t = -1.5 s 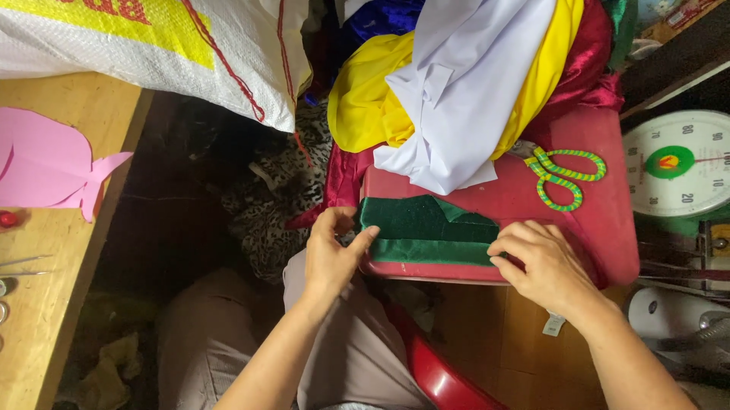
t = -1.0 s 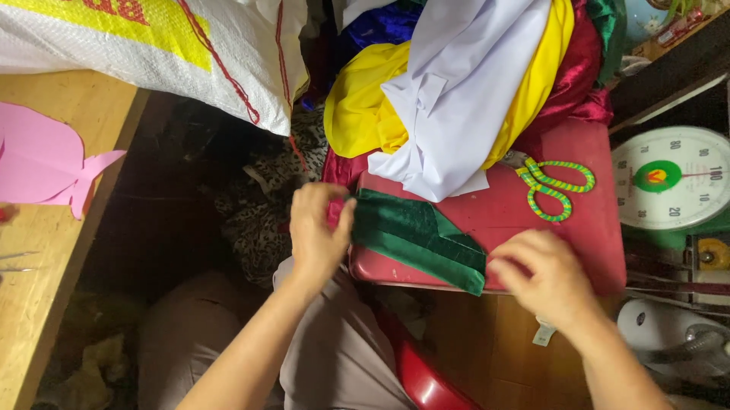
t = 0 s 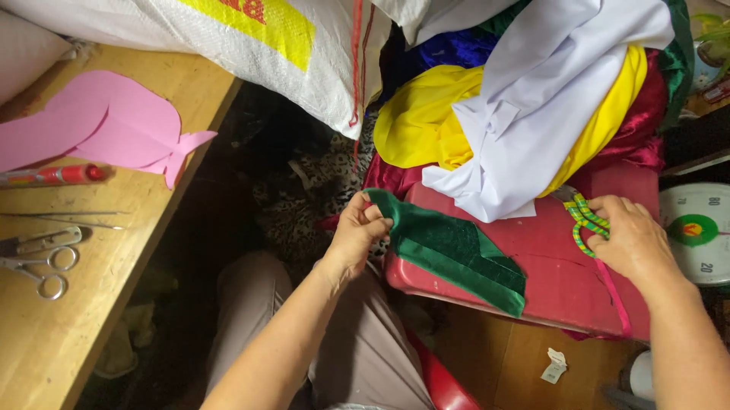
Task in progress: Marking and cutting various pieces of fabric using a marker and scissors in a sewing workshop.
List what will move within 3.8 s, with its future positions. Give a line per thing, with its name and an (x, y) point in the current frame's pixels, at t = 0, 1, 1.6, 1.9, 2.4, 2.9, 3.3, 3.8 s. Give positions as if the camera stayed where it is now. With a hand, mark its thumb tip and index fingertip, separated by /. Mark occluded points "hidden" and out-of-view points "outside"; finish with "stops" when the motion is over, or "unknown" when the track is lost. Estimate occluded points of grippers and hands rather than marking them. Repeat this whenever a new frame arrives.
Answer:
dark green velvet strip: (451, 252) (445, 248) (444, 247) (446, 249) (446, 249) (463, 267) (470, 252) (460, 247)
large scissors with green-yellow handles: (579, 210) (609, 289) (602, 309) (631, 324) (610, 346) (597, 349) (597, 299) (489, 224)
left hand: (391, 224)/(379, 208) (382, 183)/(377, 187) (376, 179)/(380, 188) (380, 182)/(364, 190) (371, 183)/(361, 198) (426, 283)/(426, 277) (477, 295)/(473, 289) (492, 308)/(488, 302)
right hand: (592, 237)/(595, 206) (627, 333)/(630, 322) (592, 339)/(625, 332) (621, 357)/(654, 363) (585, 373)/(581, 380) (564, 361)/(576, 385) (550, 324)/(569, 313) (497, 265)/(518, 247)

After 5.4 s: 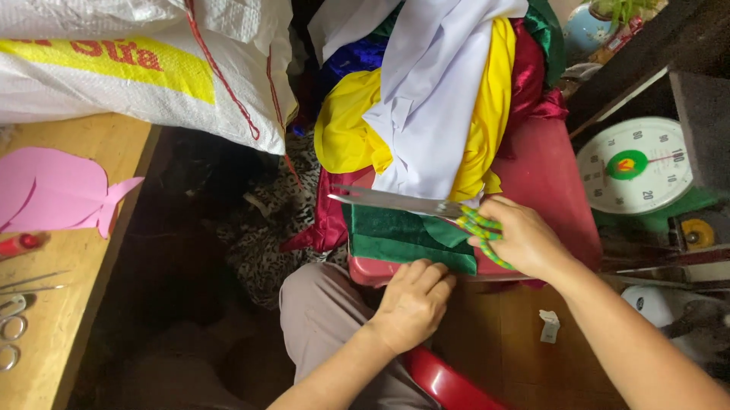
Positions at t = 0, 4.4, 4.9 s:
left hand: (447, 290)/(452, 276) (357, 334)/(362, 324) unknown

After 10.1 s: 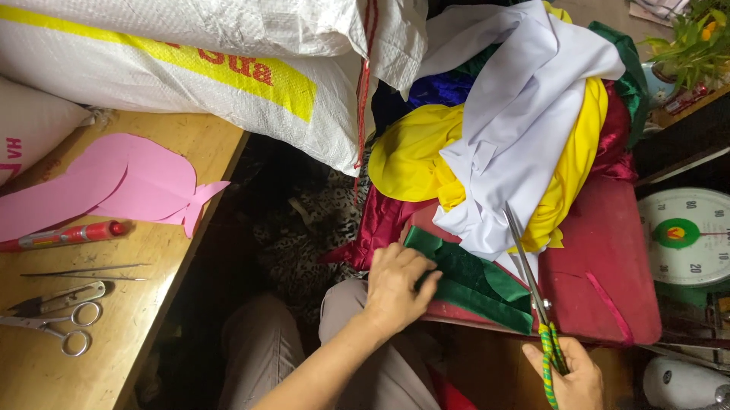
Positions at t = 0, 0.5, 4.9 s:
dark green velvet strip: (470, 280) (463, 281) (447, 271)
left hand: (436, 272)/(431, 269) (416, 237)/(399, 244) (407, 272)/(382, 246)

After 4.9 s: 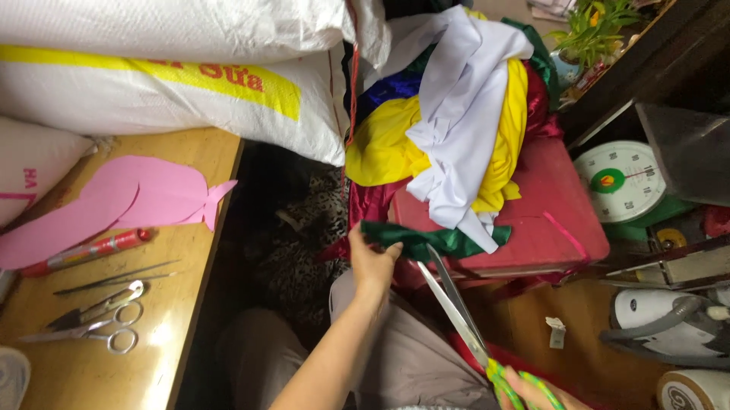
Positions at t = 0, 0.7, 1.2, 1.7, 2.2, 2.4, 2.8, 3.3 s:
dark green velvet strip: (431, 239) (456, 254) (459, 252) (459, 247) (464, 246) (464, 245) (448, 237) (462, 233)
large scissors with green-yellow handles: hidden hidden (538, 320) (544, 313) (547, 279) (543, 279) (538, 279) (536, 281)
white fabric: (462, 120) (465, 92) (472, 114) stops
left hand: (399, 242)/(373, 225) (477, 172)/(485, 157) (465, 225)/(459, 225) (461, 245)/(461, 232) (476, 268)/(471, 245) (470, 249)/(470, 248) (453, 193)/(452, 187) (474, 240)/(470, 227)

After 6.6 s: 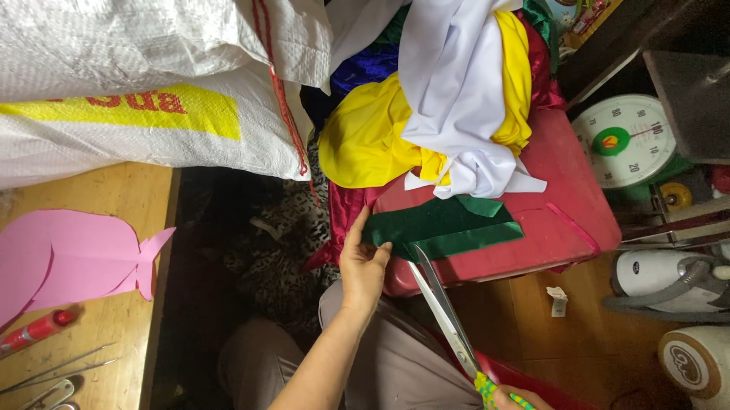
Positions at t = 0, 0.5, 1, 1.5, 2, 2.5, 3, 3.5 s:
large scissors with green-yellow handles: (456, 338) (452, 340) (448, 332) (440, 323) (439, 315) (435, 309) (441, 315) (439, 303)
left hand: (391, 245)/(368, 207) (390, 242)/(361, 207) (387, 241)/(357, 206) (387, 240)/(354, 207) (386, 238)/(350, 206) (387, 239)/(349, 206) (387, 241)/(350, 203) (386, 244)/(370, 217)
right hand: (492, 391)/(486, 395) (478, 389)/(472, 400) (474, 374)/(467, 398) (462, 362)/(462, 396) (455, 357)/(466, 380) (447, 346)/(458, 388) (458, 352)/(456, 382) (455, 331)/(463, 381)

